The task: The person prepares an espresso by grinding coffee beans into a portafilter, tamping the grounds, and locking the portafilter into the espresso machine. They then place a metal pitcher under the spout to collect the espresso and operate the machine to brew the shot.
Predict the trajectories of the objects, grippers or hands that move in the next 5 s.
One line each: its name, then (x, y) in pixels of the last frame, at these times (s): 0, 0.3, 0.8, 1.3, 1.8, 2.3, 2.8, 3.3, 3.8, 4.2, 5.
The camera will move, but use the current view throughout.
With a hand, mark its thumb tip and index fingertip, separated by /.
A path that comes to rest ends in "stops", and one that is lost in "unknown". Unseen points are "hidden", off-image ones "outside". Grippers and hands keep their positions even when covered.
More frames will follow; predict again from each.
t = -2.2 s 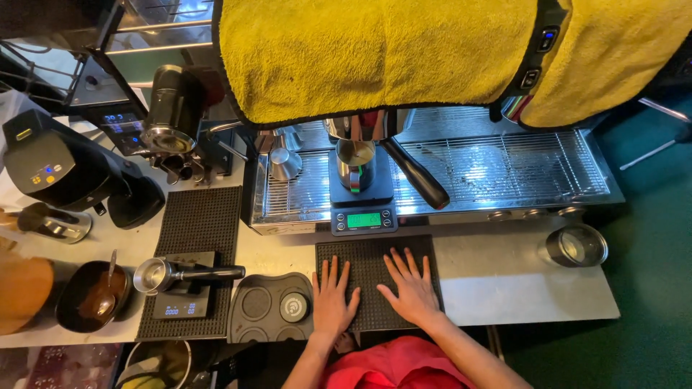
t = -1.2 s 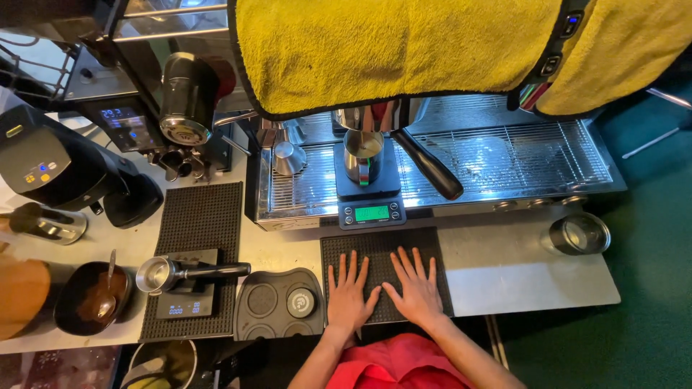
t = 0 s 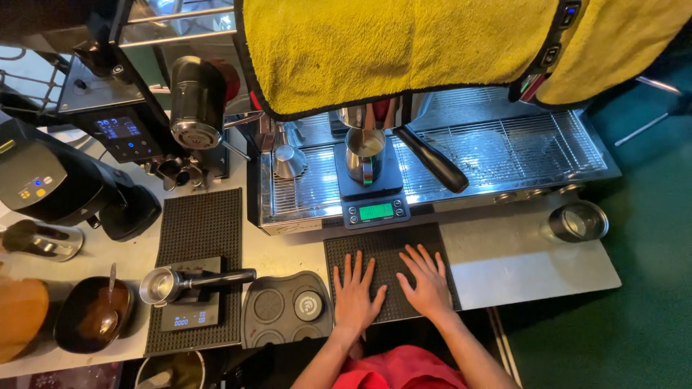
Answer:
left hand: (386, 285)/(373, 257) (383, 285)/(372, 259) (383, 286)/(373, 260) (383, 286)/(373, 260) (385, 280)/(370, 256) (380, 272)/(369, 256) (376, 272)/(369, 258) (377, 273)/(369, 256) (376, 273)/(369, 256) (376, 273)/(368, 257) (366, 267)/(356, 253)
right hand: (398, 274)/(400, 253) (400, 273)/(400, 254) (402, 272)/(401, 257) (404, 272)/(402, 258) (402, 274)/(403, 257) (403, 270)/(404, 256) (403, 267)/(404, 249) (403, 268)/(404, 249) (403, 268)/(404, 249) (490, 206)/(496, 191) (494, 204)/(482, 198)

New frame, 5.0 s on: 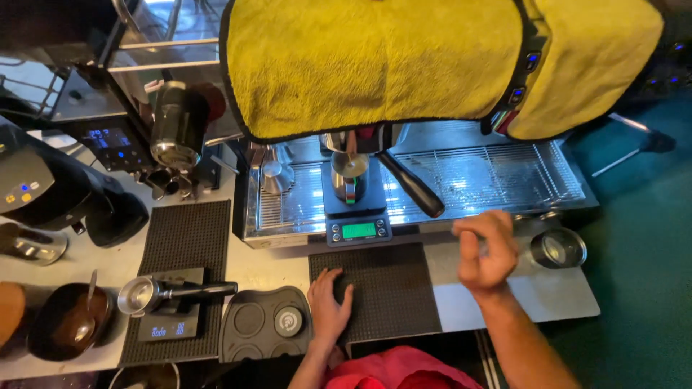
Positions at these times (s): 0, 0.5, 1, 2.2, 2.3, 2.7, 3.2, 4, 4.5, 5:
black scale with green display: (356, 210) (360, 212) (415, 209) (421, 210) (421, 210) (421, 210) (421, 210) hidden hidden hidden
small steel pitcher: (349, 175) (353, 176) (413, 164) (413, 172) (413, 172) (413, 172) hidden hidden hidden hidden
spouted portafilter with black handle: (404, 178) (404, 178) (404, 178) (314, 173) (314, 169) (338, 195) (272, 303) outside outside outside
left hand: (348, 286)/(340, 271) (339, 246)/(325, 222) (400, 243)/(384, 219) (352, 309)/(347, 317) (353, 313)/(352, 324) (357, 319)/(357, 332) (247, 341)/(258, 338) outside outside outside
right hand: (466, 231)/(456, 224) (395, 233)/(394, 215) (451, 226)/(448, 210) (310, 169)/(317, 164) (306, 167)/(315, 161) (322, 206)/(327, 199) (281, 313)/(273, 322) outside/(171, 388) outside outside/(163, 385)

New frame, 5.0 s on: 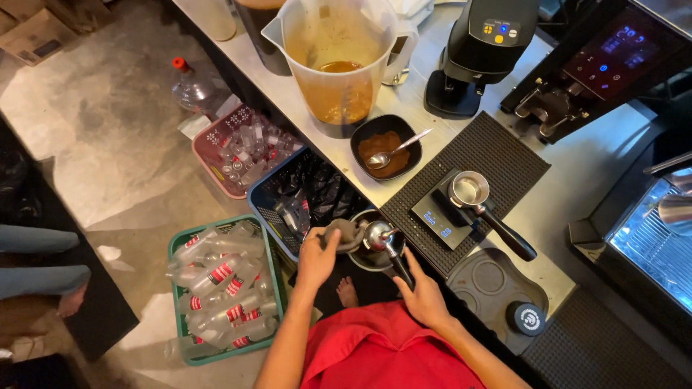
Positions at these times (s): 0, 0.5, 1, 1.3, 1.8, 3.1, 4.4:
spouted portafilter with black handle: (390, 251) (394, 255) (407, 266) (407, 268) (406, 259) (414, 278) (610, 361)
yellow and grey cleaning cloth: (342, 234) (363, 228) (366, 235) (377, 238) (375, 231) (349, 236) (349, 236)
left hand: (336, 230)/(337, 239) (378, 249)/(388, 259) (373, 264)/(368, 265) (387, 270)/(387, 244) (370, 268)/(379, 258) (343, 259)/(341, 255) (545, 333)/(556, 327)
right hand: (396, 279)/(404, 250) (405, 295)/(395, 281) (417, 289)/(406, 279) (413, 291)/(402, 280) (409, 280)/(402, 276) (414, 304)/(405, 289) (583, 323)/(602, 316)

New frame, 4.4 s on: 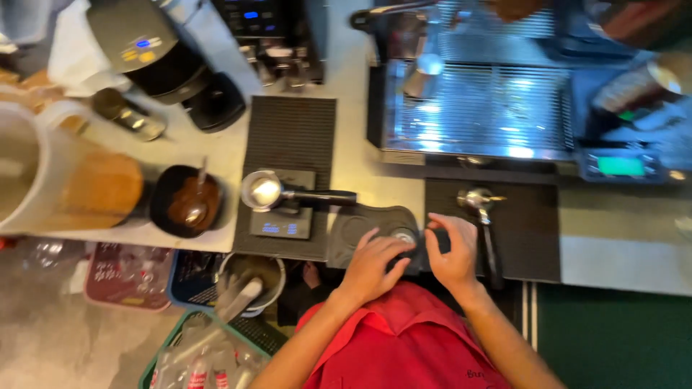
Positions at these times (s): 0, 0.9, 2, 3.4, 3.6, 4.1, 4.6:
steel basket portafilter with black handle: (292, 194) (293, 161) (287, 94) stops
left hand: (406, 261)/(412, 248) (262, 249)/(242, 214) stops
right hand: (425, 230)/(429, 216) (294, 165)/(298, 186) (306, 181)/(314, 164) (325, 232)/(319, 213) stops

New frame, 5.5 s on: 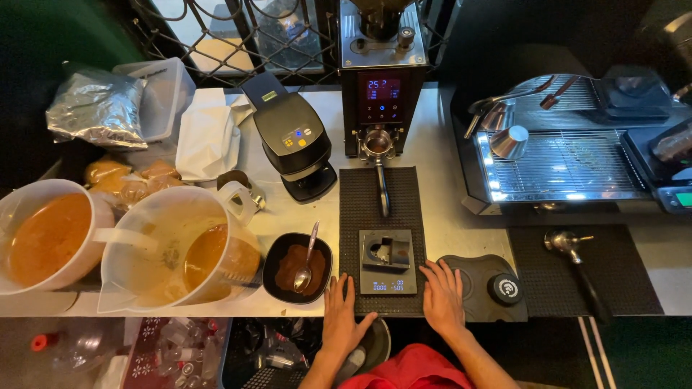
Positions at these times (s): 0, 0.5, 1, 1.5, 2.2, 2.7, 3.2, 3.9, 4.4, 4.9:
left hand: (376, 311)/(350, 277) (377, 311)/(351, 277) (379, 323)/(370, 314) (470, 318)/(468, 299) (481, 324)/(464, 283) stops
right hand: (430, 285)/(421, 268) (432, 285)/(422, 270) (470, 306)/(465, 290) (498, 294)/(493, 276) (490, 286)/(488, 266) (493, 286)/(490, 265) (495, 295)/(485, 274) (495, 293)/(485, 271) (488, 289)/(482, 277) (494, 295)/(484, 271)

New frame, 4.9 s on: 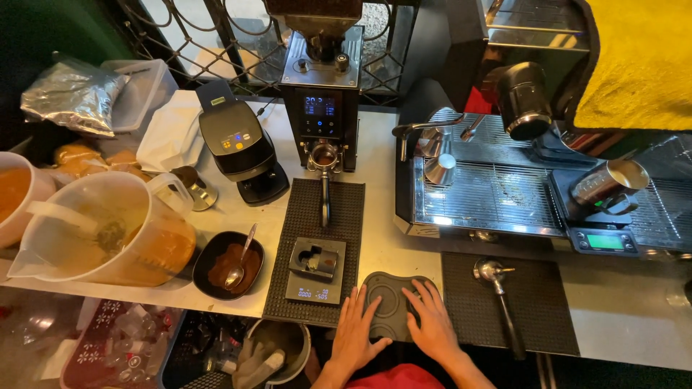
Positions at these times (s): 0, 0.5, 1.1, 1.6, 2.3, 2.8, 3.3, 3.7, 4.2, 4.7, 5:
round black coffee distributor with white logo: hidden (421, 302) (422, 305) (420, 318) (423, 296) (422, 302) (422, 302) stops
right hand: (409, 313)/(404, 289) (418, 304)/(425, 281) (415, 321)/(420, 293) (428, 299)/(439, 308) (415, 308)/(419, 277) (416, 316)/(416, 284) (405, 304)/(428, 287) (406, 297)/(435, 295) (429, 294)/(442, 313) (413, 317)/(410, 291) (418, 324)/(417, 293)

